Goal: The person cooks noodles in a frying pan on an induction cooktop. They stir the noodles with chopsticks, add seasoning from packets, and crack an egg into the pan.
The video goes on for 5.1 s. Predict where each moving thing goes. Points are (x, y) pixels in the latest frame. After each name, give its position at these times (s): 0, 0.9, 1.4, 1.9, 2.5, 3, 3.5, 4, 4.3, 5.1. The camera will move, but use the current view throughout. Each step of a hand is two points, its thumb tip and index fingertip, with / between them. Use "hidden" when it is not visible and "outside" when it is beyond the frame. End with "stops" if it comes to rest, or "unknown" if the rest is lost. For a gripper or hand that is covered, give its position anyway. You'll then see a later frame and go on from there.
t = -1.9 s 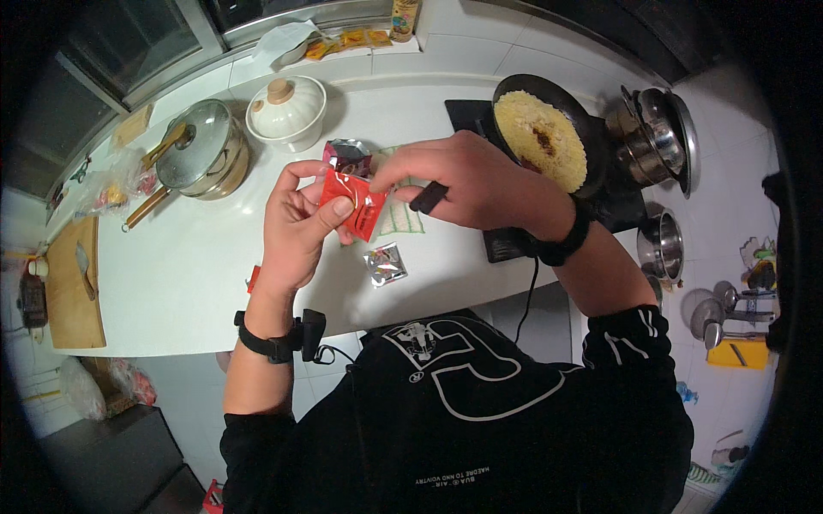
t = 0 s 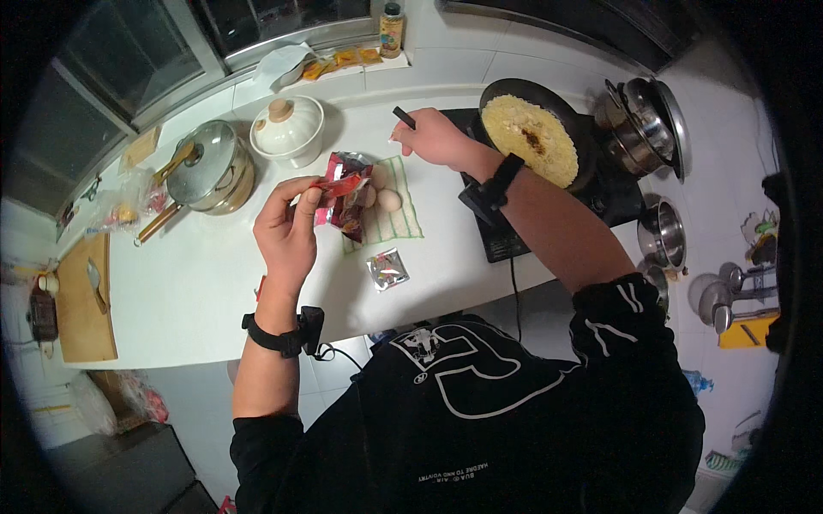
black chopsticks: (405, 118) (372, 134) (458, 107) (543, 138) (572, 122) (447, 150) (346, 209) (408, 185) (427, 195) (456, 113)
red sauce packet: (338, 188) (314, 228) (378, 188) (500, 148) (535, 171) stops
red sauce packet: (261, 287) (261, 287) (261, 287) (261, 287) (261, 287) (272, 285) (295, 247) (394, 224) (439, 223) (326, 189)
left hand: (315, 191)/(316, 180) (308, 232)/(308, 223) (376, 195)/(373, 188) (460, 175)/(455, 156) (250, 291)/(236, 284) (273, 291)/(258, 285) (300, 255)/(298, 246) (395, 215)/(390, 206) (425, 203)/(421, 202) (300, 189)/(305, 187)
right hand: (394, 135)/(395, 143) (369, 153)/(381, 146) (431, 127)/(417, 124) (522, 154)/(525, 158) (549, 137)/(557, 129) (423, 175)/(433, 166) (334, 227)/(347, 220) (400, 197)/(400, 190) (435, 198)/(441, 189) (435, 122)/(434, 146)

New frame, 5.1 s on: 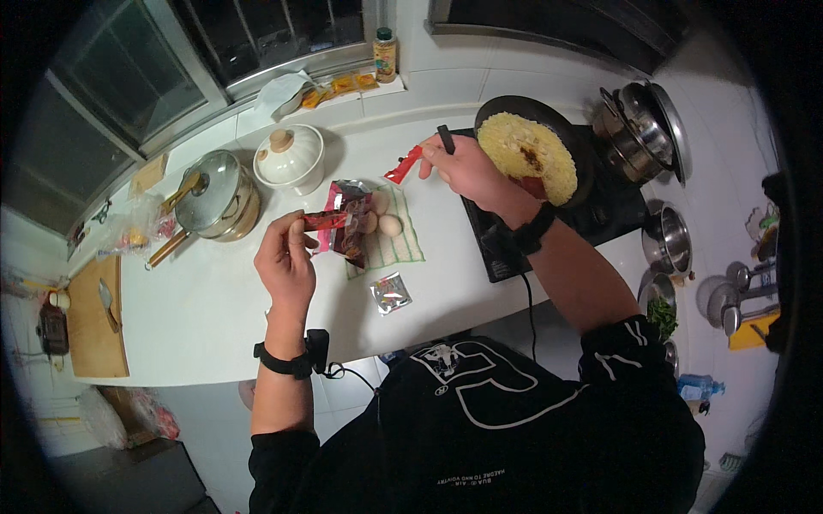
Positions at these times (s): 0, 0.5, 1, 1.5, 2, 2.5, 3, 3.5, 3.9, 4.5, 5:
black chopsticks: (446, 139) (586, 104) (565, 158) (630, 162) (568, 141) (533, 135) (549, 144) (559, 150) (581, 153) (573, 150) (557, 166)
pink noodle bag: (347, 216) (347, 216) (347, 216) (347, 216) (347, 216) (347, 216) (350, 212) (348, 228) (453, 223) (471, 228) (465, 237)
red sauce packet: (324, 220) (363, 210) (516, 157) (511, 165) (511, 165) (509, 166) (511, 164) (517, 165) (538, 158) (516, 170) (517, 171)
torn red packet strip: (403, 164) (553, 120) (546, 179) stops
left hand: (299, 221)/(304, 218) (343, 204)/(344, 201) (514, 150)/(513, 145) (402, 219)/(392, 195) (323, 411)/(320, 409) (297, 413)/(281, 403) (334, 216)/(321, 209) (327, 234)/(320, 236) (424, 248)/(413, 241) (452, 251)/(439, 244) (446, 259)/(432, 254)
right hand: (426, 149)/(427, 173) (562, 110)/(565, 120) (571, 165)/(576, 168) (636, 155)/(632, 161) (567, 131)/(561, 128) (531, 111)/(532, 126) (552, 125)/(544, 136) (564, 134)/(555, 145) (602, 135)/(590, 144) (595, 132)/(583, 138) (566, 150)/(555, 158)

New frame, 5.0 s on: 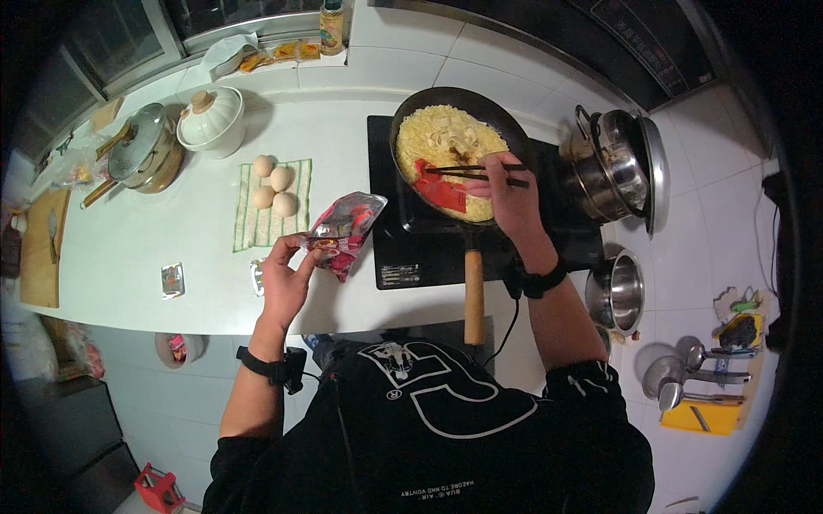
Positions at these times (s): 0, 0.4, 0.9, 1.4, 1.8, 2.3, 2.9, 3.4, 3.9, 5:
black chopsticks: (477, 173) (475, 176) (487, 179) (493, 163) (493, 162) (520, 158) (505, 163) (529, 164) (524, 166) (549, 179)
pink noodle bag: (345, 233) (350, 234) (351, 236) (354, 235) (357, 231) (355, 224) (355, 228) (358, 228) (364, 228) (368, 228)
red sauce packet: (426, 170) (424, 168) (425, 174) (432, 167) (430, 163) (450, 156) (443, 168) (459, 162) (456, 169) (481, 178)
left hand: (320, 253)/(308, 244) (325, 251)/(316, 239) (327, 253)/(317, 241) (329, 252)/(317, 241) (332, 248)/(321, 237) (330, 241)/(321, 230) (333, 244)/(322, 232) (333, 245)/(322, 232) (339, 244)/(328, 232) (343, 244)/(333, 233)
right hand: (492, 156)/(479, 164) (490, 160)/(480, 168) (512, 160)/(497, 169) (509, 148)/(498, 157) (512, 145)/(500, 154) (552, 144)/(535, 149) (522, 145)/(510, 155) (565, 148)/(550, 157) (552, 146)/(539, 153) (586, 158)/(572, 168)

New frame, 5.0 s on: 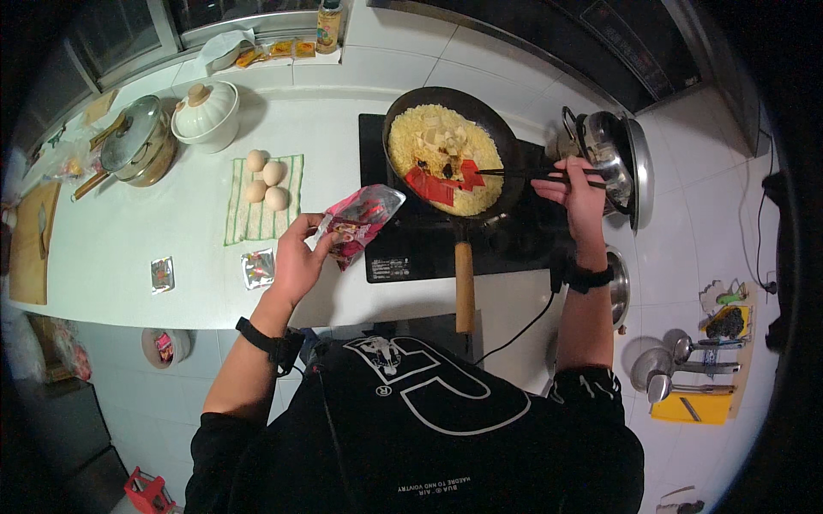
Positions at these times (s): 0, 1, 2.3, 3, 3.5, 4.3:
black chopsticks: (536, 175) (495, 194) (505, 166) (520, 180) (528, 180) (527, 120)
pink noodle bag: (360, 221) (369, 222) (353, 235) stops
red sauce packet: (437, 190) (437, 190) (454, 163) (438, 182) (461, 169) (475, 130)
red sauce packet: (471, 173) (434, 196) hidden hidden hidden hidden
left hand: (335, 237)/(326, 225) (343, 233)/(332, 222) (325, 249)/(314, 240) (328, 249)/(318, 238) (326, 250)/(315, 240) (332, 259)/(319, 251)
right hand: (572, 154)/(558, 164) (551, 175)/(530, 178) (520, 151)/(509, 159) (546, 167)/(532, 171) (562, 170)/(545, 175) (550, 106)/(536, 112)

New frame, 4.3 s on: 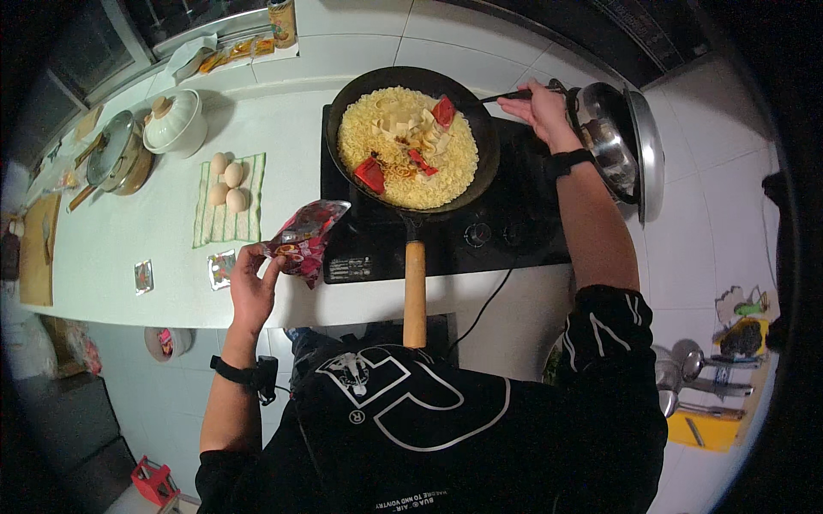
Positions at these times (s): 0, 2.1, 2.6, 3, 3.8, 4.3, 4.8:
black chopsticks: (507, 96) (511, 95) (486, 126) (508, 116) (501, 116) (518, 112) (525, 111)
right hand: (531, 78)/(518, 86) (539, 75)/(529, 83) (501, 112)/(490, 118) (532, 100)/(519, 106) (516, 100)/(507, 107) (544, 96)/(531, 104) (572, 105)/(557, 109)

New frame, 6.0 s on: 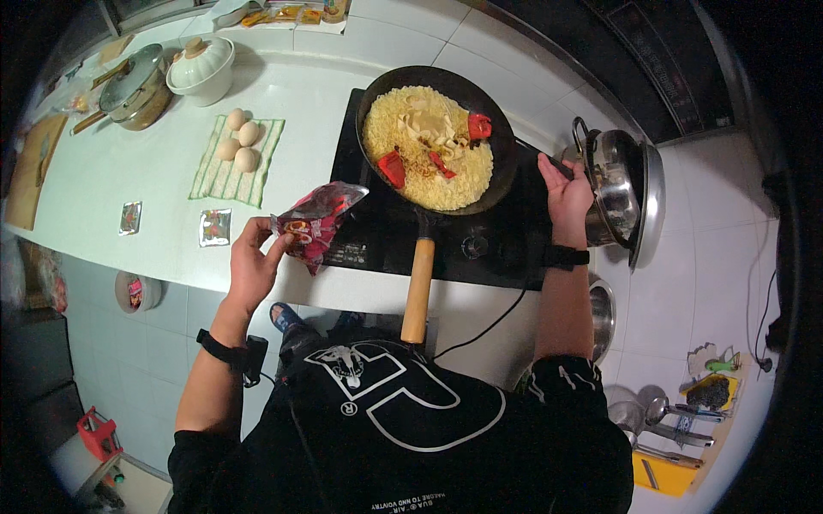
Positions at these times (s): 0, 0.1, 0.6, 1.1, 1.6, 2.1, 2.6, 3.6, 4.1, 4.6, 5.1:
black chopsticks: (532, 150) (531, 150) (529, 158) (526, 160) (506, 148) (445, 176) (457, 170) (501, 184) (532, 179) (551, 179) (549, 170)
pink noodle bag: (319, 222) (318, 223) (323, 213) (326, 201) (332, 200) (332, 211) (331, 210) (310, 225) stops
red sauce packet: (478, 126) (478, 126) (474, 127) (474, 130) (427, 117) (348, 179) hidden hidden hidden hidden hidden
red sauce packet: (392, 168) (392, 168) (392, 168) (392, 168) (392, 168) (392, 168) (392, 168) (431, 170) (454, 160) (482, 166) (489, 153)
left hand: (289, 238)/(278, 230) (290, 237)/(278, 229) (294, 231)/(284, 222) (301, 224)/(289, 210) (307, 222)/(293, 207) (305, 224)/(291, 212) (299, 227)/(287, 214) (281, 244)/(270, 234) stops
right hand: (574, 160)/(563, 157) (576, 162)/(564, 160) (578, 176)/(561, 172) (574, 186)/(558, 181) (574, 176)/(553, 170) (523, 162)/(499, 165) (545, 157)/(521, 160) (524, 167)/(509, 174) (572, 171)/(558, 173) (586, 170)/(571, 175) (568, 157)/(556, 161)

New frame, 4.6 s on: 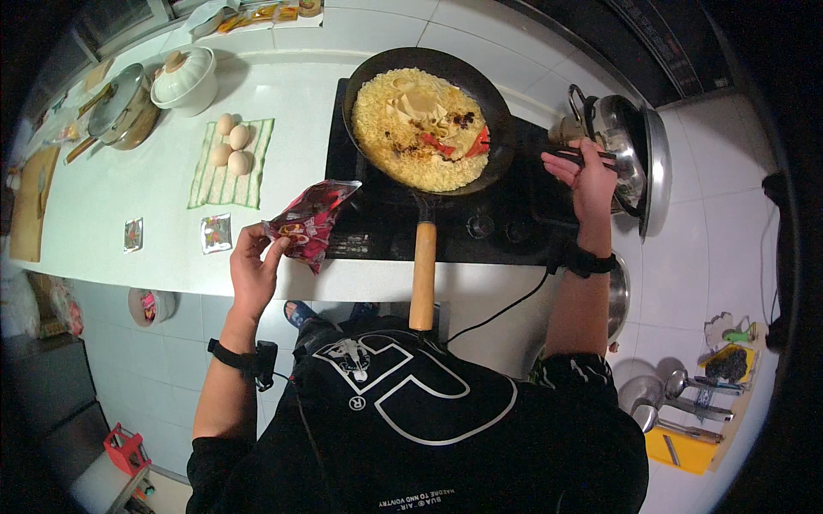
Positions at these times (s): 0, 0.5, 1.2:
right hand: (585, 138)/(571, 144) (566, 126)/(554, 131) (585, 132)/(569, 138)

